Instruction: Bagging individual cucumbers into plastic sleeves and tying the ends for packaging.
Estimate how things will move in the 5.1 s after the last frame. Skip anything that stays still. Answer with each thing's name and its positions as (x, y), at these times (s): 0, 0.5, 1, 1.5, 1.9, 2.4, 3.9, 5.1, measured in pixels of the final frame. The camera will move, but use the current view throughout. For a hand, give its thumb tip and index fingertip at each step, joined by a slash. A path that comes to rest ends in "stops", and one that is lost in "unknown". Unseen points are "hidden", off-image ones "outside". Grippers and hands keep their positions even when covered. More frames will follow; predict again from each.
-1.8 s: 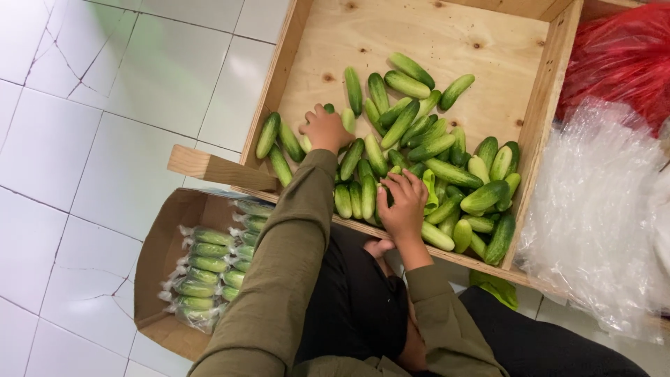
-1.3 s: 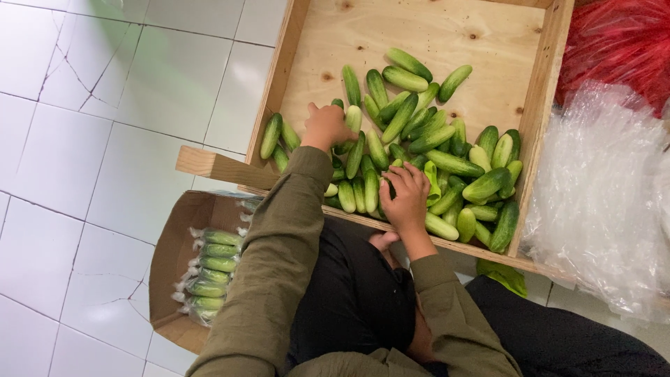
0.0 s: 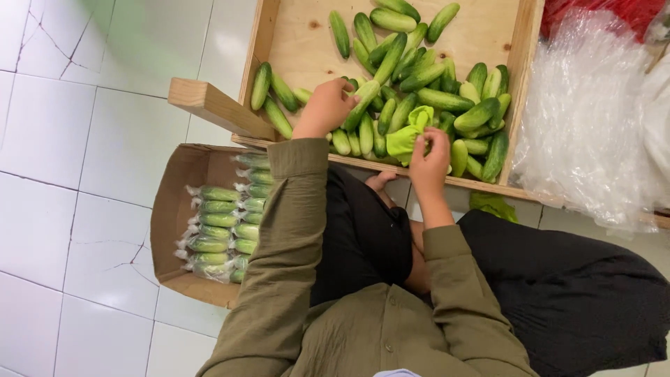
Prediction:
lime green cloth: (409, 134) (446, 152) (450, 155) (435, 163) (439, 182) (457, 177) (456, 194) (453, 187)
left hand: (358, 98)/(352, 91) (391, 120)/(379, 124) (383, 120)/(372, 126) (434, 177)/(435, 158) (441, 194)/(449, 175) (416, 193)/(436, 157) (427, 187)/(428, 164) (420, 189)/(425, 163)
right hand: (420, 136)/(422, 139) (476, 156)/(472, 154) (483, 158)/(479, 155) (453, 166)/(463, 139) (455, 176)/(466, 153) (485, 166)/(482, 151) (448, 190)/(465, 182) (454, 184)/(462, 170)

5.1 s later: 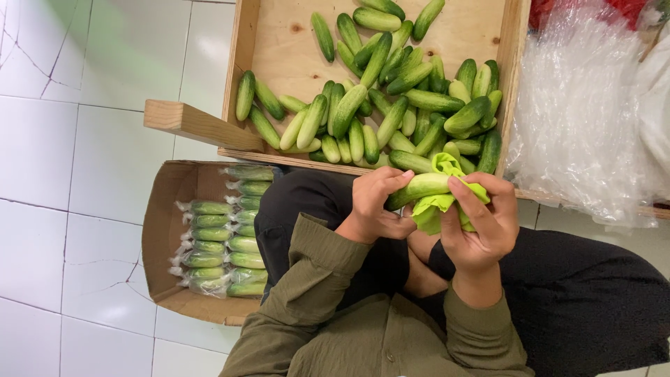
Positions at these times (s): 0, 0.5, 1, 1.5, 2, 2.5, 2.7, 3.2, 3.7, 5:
lime green cloth: (444, 199) (449, 190) (432, 151) (448, 149) (398, 145) (377, 167) (390, 157) (373, 141) (379, 175) (368, 192)
small green cucumber with a pale tip: (419, 188) (421, 181) (412, 179) (417, 159) (396, 142) (379, 129) (403, 131) (393, 137) (380, 146) (359, 149)
left hand: (410, 199)/(414, 174) (410, 196)/(414, 166) (425, 183)/(418, 172) (408, 152)/(420, 160) (383, 138)/(401, 126) (364, 123)/(381, 122) (387, 133)/(404, 135) (368, 125)/(390, 126) (370, 126)/(400, 132) (342, 121)/(357, 115)
right hand: (445, 195)/(452, 181) (449, 191)/(464, 182) (440, 140)/(446, 153) (464, 133)/(462, 113) (402, 150)/(402, 119) (380, 180)/(380, 153) (393, 165)/(402, 132) (381, 153)/(390, 116) (382, 180)/(392, 145) (366, 191)/(379, 191)

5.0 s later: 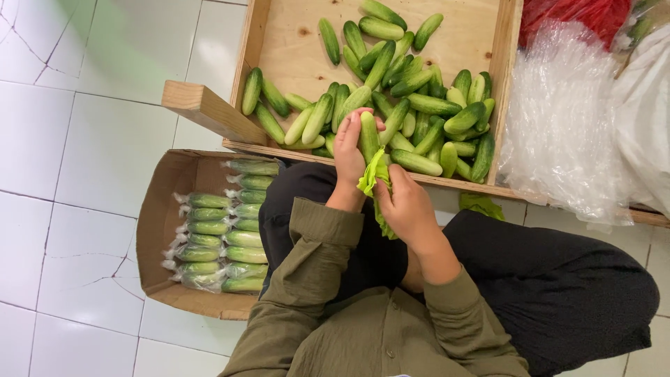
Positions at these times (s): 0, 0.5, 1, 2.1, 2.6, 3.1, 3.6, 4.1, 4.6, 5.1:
lime green cloth: (376, 183) (394, 148) (402, 143) (388, 195) (398, 177) (415, 156) (390, 191) (399, 182) (399, 167) (405, 146)
small green cucumber with a pale tip: (370, 141) (390, 170) (388, 158) (390, 150) (404, 156) (403, 164) (390, 149) (395, 172) (372, 135) (423, 175)
left hand: (355, 113)/(369, 109) (388, 126)/(406, 126) (379, 121)/(398, 122) (392, 124)/(392, 130) (401, 129)/(427, 135) (405, 134)/(422, 119) (386, 125)/(395, 123) (407, 135)/(409, 138) (351, 109)/(356, 111) (422, 146)/(420, 141)
right hand: (375, 181)/(385, 183) (396, 141)/(393, 155) (411, 141)/(392, 155) (394, 174)/(388, 167) (405, 158)/(396, 167) (427, 143)/(409, 149) (389, 169)/(383, 166) (412, 152)/(396, 148) (408, 145)/(406, 141) (438, 158)/(430, 146)

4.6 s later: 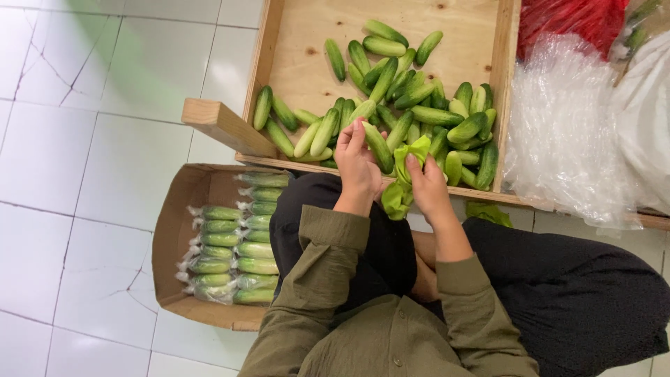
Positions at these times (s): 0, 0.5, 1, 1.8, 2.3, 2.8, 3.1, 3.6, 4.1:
lime green cloth: (404, 176) (406, 156) stops
small green cucumber with a pale tip: (377, 146) (427, 183) (506, 232) (520, 229) (549, 234) (550, 229) (520, 239) (492, 211) (503, 199)
clear plastic sleeve: hidden hidden hidden hidden (587, 149) (520, 197) (483, 201) (433, 180) (445, 177)
left hand: (357, 122)/(361, 124) (426, 155)/(424, 150) (513, 176)/(516, 179) (573, 205)/(571, 204) (561, 191)/(564, 193) (527, 279)/(532, 259) (453, 183)/(442, 157) (432, 178)/(429, 171) (430, 184)/(430, 176)
right hand: (412, 154)/(410, 151) (441, 166)/(433, 155) (513, 221)/(493, 213) (523, 227)/(504, 220) (569, 224)/(545, 216) (518, 221)/(537, 215) (491, 234)/(512, 222) (477, 222)/(494, 194) (493, 208)/(525, 202)

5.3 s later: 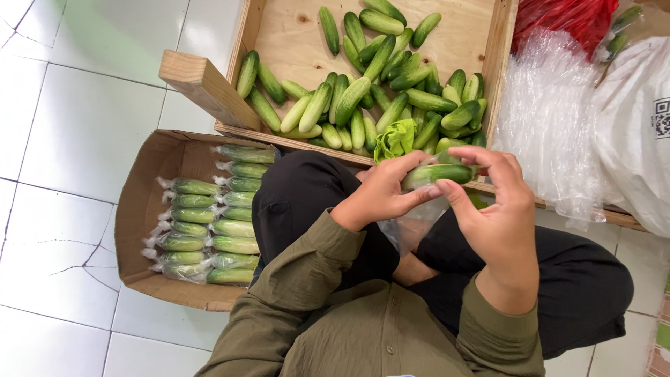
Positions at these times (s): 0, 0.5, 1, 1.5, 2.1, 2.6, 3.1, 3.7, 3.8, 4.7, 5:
small green cucumber with a pale tip: (438, 176) (415, 176) (430, 182) (403, 157) (420, 169) (428, 179) (409, 158) (395, 163) (391, 163) (387, 169) (395, 170)
clear plastic sleeve: (414, 209) (417, 199) (475, 168) (420, 90) (470, 120) (494, 150) (427, 96) (390, 90) (389, 90) (366, 103) (370, 109)
left hand: (440, 191)/(436, 169) (428, 180)/(430, 175) (445, 200)/(451, 168) (424, 157)/(415, 142) (440, 187)/(436, 165) (444, 201)/(439, 179) (435, 159)/(426, 142) (401, 138)/(408, 126) (395, 134)/(407, 124) (376, 127)/(387, 134) (386, 126)/(399, 132)
right hand: (443, 179)/(455, 154) (437, 181)/(446, 179) (505, 163)/(527, 172) (434, 173)/(442, 154) (445, 170)/(447, 158) (561, 130)/(560, 130) (496, 160)/(471, 142) (408, 178)/(406, 171) (402, 180)/(402, 173) (376, 202)/(377, 173) (384, 189)/(394, 167)

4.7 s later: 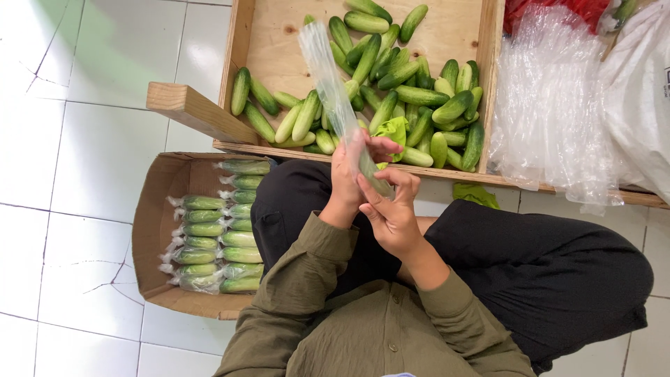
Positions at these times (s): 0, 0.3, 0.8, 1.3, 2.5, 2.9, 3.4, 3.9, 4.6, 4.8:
small green cucumber with a pale tip: (372, 172) (380, 172) (391, 172) (383, 173) (377, 187) (384, 206) (385, 218) (383, 224) (388, 212) (386, 198)
clear plastic sleeve: (341, 110) (349, 114) (370, 104) (355, 105) (358, 120) (435, 160) (450, 173) (457, 184) (455, 179) (451, 175)
left hand: (356, 132)/(369, 137) (367, 130)/(381, 134) (393, 157)/(409, 135) (382, 139)/(393, 137) (370, 135)/(389, 155) (426, 181)/(416, 200) (431, 199)/(408, 208) (428, 190)/(403, 216) (429, 183)/(413, 205) (426, 182)/(422, 189)
right hand: (361, 206)/(358, 178) (371, 192)/(376, 170) (407, 178)/(408, 168) (394, 182)/(400, 161) (384, 190)/(383, 180) (404, 191)/(408, 163) (520, 140)/(509, 137) (417, 203)/(421, 184) (514, 169)/(510, 168) (514, 172)/(513, 166)

